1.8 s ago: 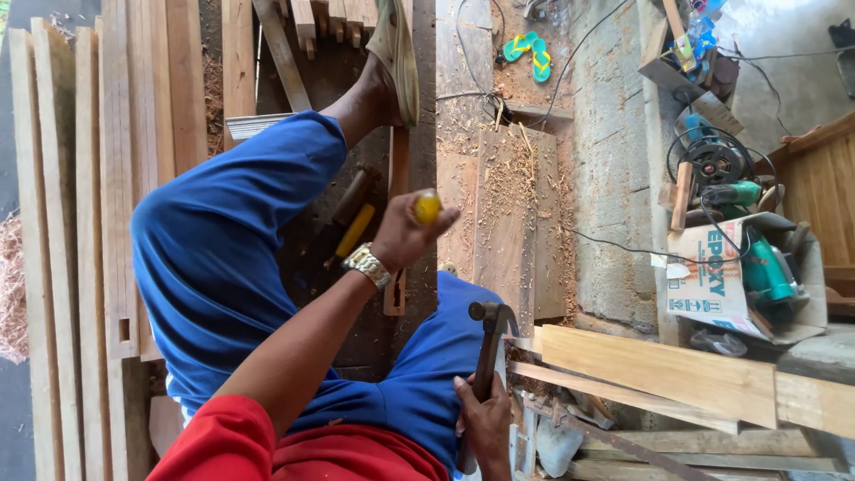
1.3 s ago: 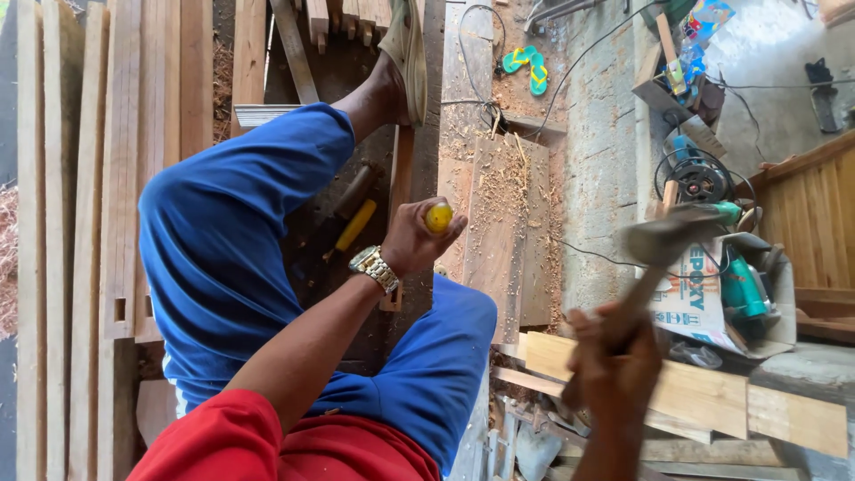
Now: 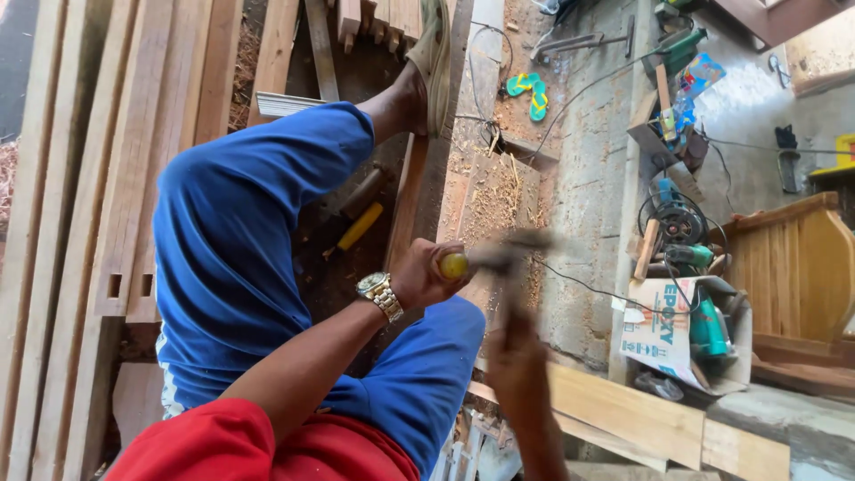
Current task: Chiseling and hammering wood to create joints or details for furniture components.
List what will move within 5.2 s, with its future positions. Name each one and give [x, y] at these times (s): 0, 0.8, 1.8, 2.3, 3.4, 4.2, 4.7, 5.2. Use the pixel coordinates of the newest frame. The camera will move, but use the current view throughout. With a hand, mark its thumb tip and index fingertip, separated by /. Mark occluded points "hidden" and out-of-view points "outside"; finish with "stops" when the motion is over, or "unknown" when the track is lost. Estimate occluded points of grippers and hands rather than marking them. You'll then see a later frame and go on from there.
yellow-handled chisel: [452, 266] [441, 337] [417, 228] [417, 226] [463, 264] [460, 266] [452, 273] [447, 285]
claw hammer: [513, 287] [485, 321] [471, 381] [472, 384] [780, 406] [749, 418] [553, 303] [477, 313]
left hand: [472, 275]/[457, 273] [461, 345]/[442, 340] [453, 232]/[432, 244] [452, 230]/[432, 242] [493, 271]/[466, 275] [483, 274]/[466, 270] [475, 278]/[460, 274] [468, 293]/[461, 289]
right hand: [521, 334]/[526, 329] [468, 357]/[491, 351] [441, 396]/[450, 402] [444, 397]/[452, 403] [655, 351]/[689, 362] [680, 374]/[699, 384] [523, 351]/[545, 343] [472, 353]/[490, 340]

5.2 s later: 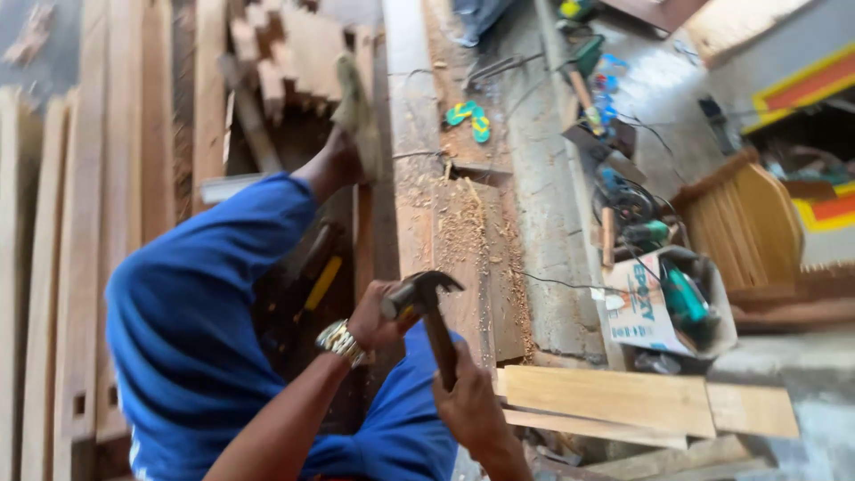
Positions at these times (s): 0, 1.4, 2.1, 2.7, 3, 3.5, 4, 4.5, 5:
yellow-handled chisel: [402, 310] [410, 314] [410, 304] [383, 306] [385, 347] [382, 246] [354, 251] [356, 250] [404, 284]
claw hammer: [436, 327] [459, 363] [466, 364] [466, 373] [463, 369] [470, 380] [468, 380] [467, 382] [496, 339]
left hand: [423, 312]/[416, 310] [416, 340]/[393, 302] [439, 316]/[424, 312] [414, 315]/[394, 322] [414, 342]/[389, 348] [405, 251]/[388, 263] [385, 249]/[371, 262] [387, 249]/[376, 261] [433, 290]/[412, 298]
right hand: [440, 367]/[454, 350] [438, 398]/[453, 392] [442, 386]/[453, 390] [440, 388]/[451, 393] [439, 391]/[451, 395] [444, 398]/[453, 402] [442, 397]/[453, 401] [443, 397]/[455, 403] [464, 368]/[479, 369]

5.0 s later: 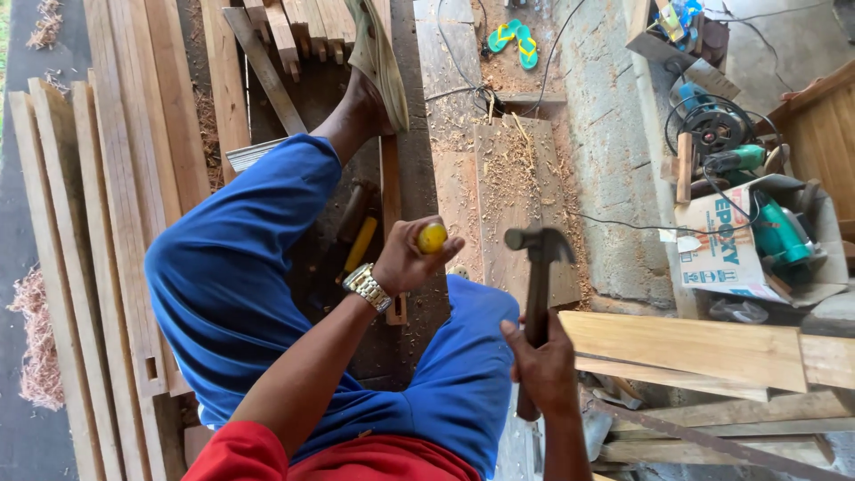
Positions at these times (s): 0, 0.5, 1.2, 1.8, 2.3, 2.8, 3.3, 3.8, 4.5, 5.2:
yellow-handled chisel: [432, 238] [421, 239] [419, 248] [406, 253] [415, 262] [411, 259] [405, 260] [424, 378] [367, 194] [365, 218]
claw hammer: [538, 291] [731, 292] [695, 282] [482, 270] [451, 276] [578, 270] [465, 291] [501, 337] stops
left hand: [464, 243]/[441, 252] [450, 239]/[431, 250] [445, 246]/[427, 253] [434, 255]/[423, 254] [429, 253]/[428, 254] [441, 257]/[424, 265] [433, 266]/[424, 258] [451, 362]/[429, 361] [397, 191]/[387, 206] [400, 211]/[388, 224]
right hand: [503, 323]/[520, 323] [612, 275]/[651, 271] [584, 289]/[614, 298] [477, 318]/[499, 302] [485, 305]/[496, 292] [498, 317]/[527, 308] [449, 333]/[472, 321] [478, 355]/[494, 358] stops

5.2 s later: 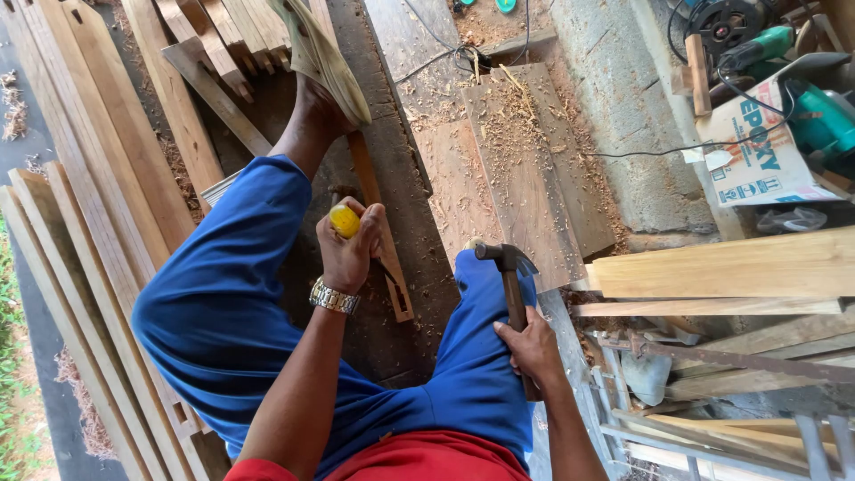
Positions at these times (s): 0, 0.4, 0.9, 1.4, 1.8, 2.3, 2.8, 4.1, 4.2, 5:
yellow-handled chisel: [345, 222] [381, 223] [399, 224] [403, 229] [400, 234] [403, 253] [399, 243] [404, 349] [404, 328] [356, 203]
claw hammer: [514, 302] [513, 302] [517, 261] [442, 235] [643, 222] [440, 259] [688, 259] [485, 277] [508, 278] [509, 302]
left hand: [378, 207]/[370, 223] [414, 214]/[399, 229] [435, 216]/[415, 231] [427, 222]/[417, 229] [428, 226]/[411, 238] [419, 241]/[418, 232] [428, 238]/[407, 250] [433, 318]/[411, 328] [435, 310]/[411, 321] [391, 192]/[381, 210]
right hand: [495, 324]/[513, 324] [494, 325]/[513, 324] [494, 301]/[517, 300] [472, 280]/[491, 249] [562, 238]/[598, 226] [456, 295]/[467, 267] [547, 241]/[567, 244] [469, 317]/[493, 303] [483, 318]/[504, 307] [487, 328]/[501, 330]

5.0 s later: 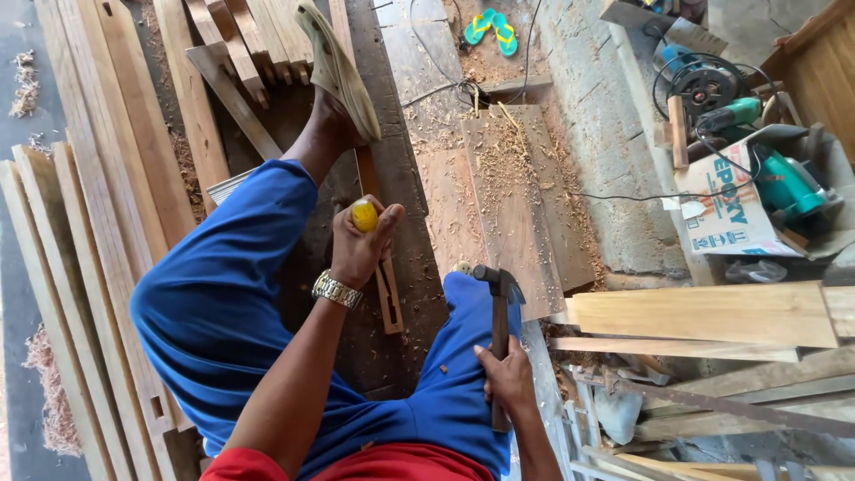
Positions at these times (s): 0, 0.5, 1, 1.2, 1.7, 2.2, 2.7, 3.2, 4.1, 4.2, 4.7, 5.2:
yellow-handled chisel: [365, 216] [362, 219] [396, 225] [415, 232] [397, 236] [406, 241] [404, 249] [398, 263] [394, 263] [396, 260] [431, 375] [353, 216]
claw hammer: [500, 325] [501, 325] [501, 325] [502, 325] [517, 274] [743, 270] [514, 229] [445, 271] [447, 291] [466, 293] [510, 328] [507, 323]
left hand: [399, 209]/[387, 225] [397, 210]/[385, 228] [426, 220]/[408, 235] [446, 230]/[425, 244] [430, 228]/[408, 244] [437, 236]/[417, 247] [431, 243]/[419, 245] [429, 251]/[415, 252] [416, 265]/[412, 250] [422, 266]/[409, 264] [449, 362]/[427, 359] [385, 211]/[374, 226]
right hand: [477, 349]/[490, 352] [478, 348]/[491, 351] [477, 348]/[491, 353] [477, 348]/[492, 351] [490, 316]/[509, 315] [630, 225]/[657, 233] [503, 296]/[528, 284] [459, 321]/[470, 297] [452, 330]/[463, 306] [460, 337]/[476, 316] [484, 354]/[495, 358] [481, 346]/[492, 349]

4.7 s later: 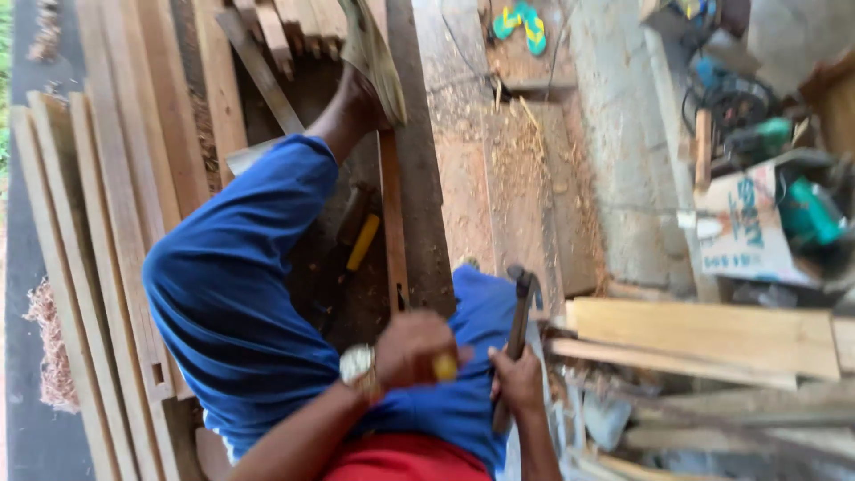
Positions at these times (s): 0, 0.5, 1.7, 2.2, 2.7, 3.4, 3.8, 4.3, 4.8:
yellow-handled chisel: [444, 366] [381, 202] [413, 211] [425, 219] [437, 224] [435, 236] [427, 248] [427, 248] [420, 247]
claw hammer: [518, 329] [516, 324] [514, 326] [545, 269] [475, 230] [755, 288] [511, 247] [469, 252] [621, 245]
left hand: [463, 356]/[441, 351] [413, 200]/[400, 214] [446, 207]/[426, 220] [458, 215]/[434, 228] [459, 225]/[443, 231] [461, 236]/[439, 245] [450, 243]/[434, 246] [449, 251]/[439, 250] [448, 249]/[426, 258]
right hand: [490, 352]/[501, 357] [488, 344]/[498, 348] [488, 346]/[498, 351] [514, 307]/[535, 312] [501, 278]/[516, 274] [604, 270]/[624, 271] [504, 300]/[527, 288] [509, 293]/[517, 292] [514, 293]/[540, 298]

